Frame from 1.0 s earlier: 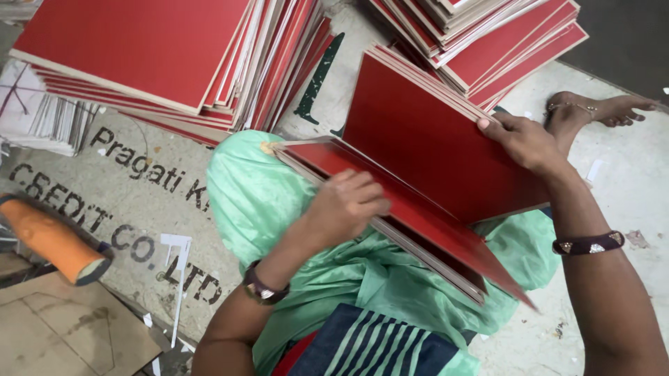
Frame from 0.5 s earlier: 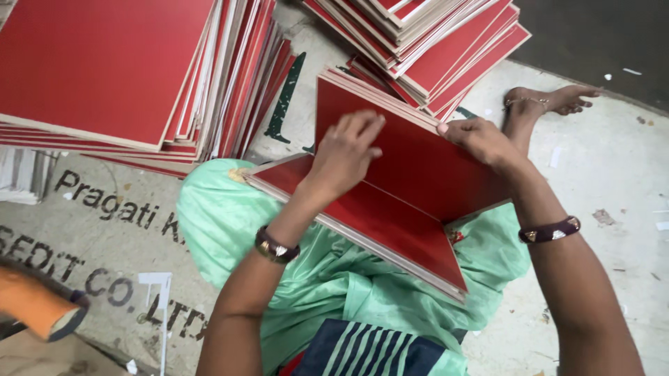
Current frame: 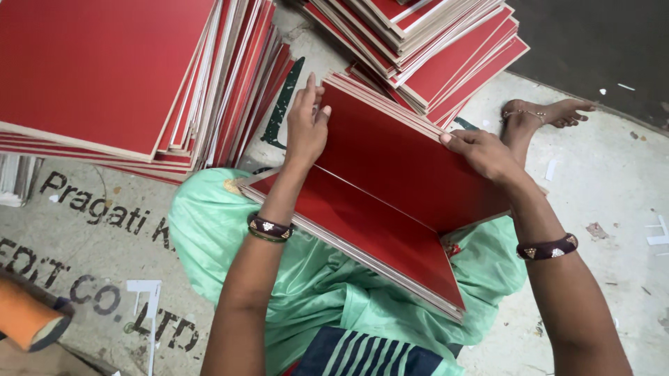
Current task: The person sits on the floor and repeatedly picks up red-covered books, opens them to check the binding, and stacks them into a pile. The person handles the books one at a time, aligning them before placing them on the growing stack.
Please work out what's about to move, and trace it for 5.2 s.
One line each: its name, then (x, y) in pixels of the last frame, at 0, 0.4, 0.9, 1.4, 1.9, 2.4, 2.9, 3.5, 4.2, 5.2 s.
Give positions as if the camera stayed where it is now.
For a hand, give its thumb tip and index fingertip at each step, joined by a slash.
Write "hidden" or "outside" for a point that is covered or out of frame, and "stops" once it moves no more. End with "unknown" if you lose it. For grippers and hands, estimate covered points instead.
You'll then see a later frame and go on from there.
left hand: (328, 108)/(316, 73) (319, 109)/(319, 87) (313, 138)/(312, 133) (282, 181)/(279, 185) (316, 111)/(315, 86) (314, 106)/(310, 104) (310, 107)/(305, 110) (305, 108)/(300, 111) (260, 178)/(270, 180) (317, 108)/(311, 81)
right hand: (444, 138)/(445, 146) (446, 143)/(447, 145) (444, 149)/(442, 154) (447, 142)/(444, 147) (443, 151)/(443, 153) (439, 155)/(443, 164) (437, 153)/(442, 157) (429, 160)/(440, 160) (443, 131)/(450, 141) (442, 148)/(447, 158)

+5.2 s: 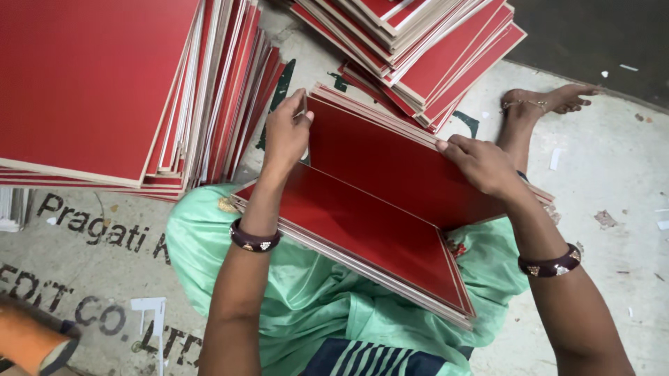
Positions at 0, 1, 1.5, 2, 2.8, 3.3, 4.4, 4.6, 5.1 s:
left hand: (311, 112)/(303, 84) (307, 184)/(310, 166) (401, 176)/(416, 130) (405, 166)/(407, 131) (407, 149)/(400, 131) (413, 147)/(401, 129) (409, 161)/(382, 152) stops
right hand: (443, 146)/(448, 154) (432, 152)/(441, 171) (461, 158)/(455, 163) (507, 229)/(524, 209) (486, 229)/(490, 222) (498, 225)/(513, 218) (526, 253)/(524, 235) (497, 237)/(522, 215) (500, 232)/(518, 227)

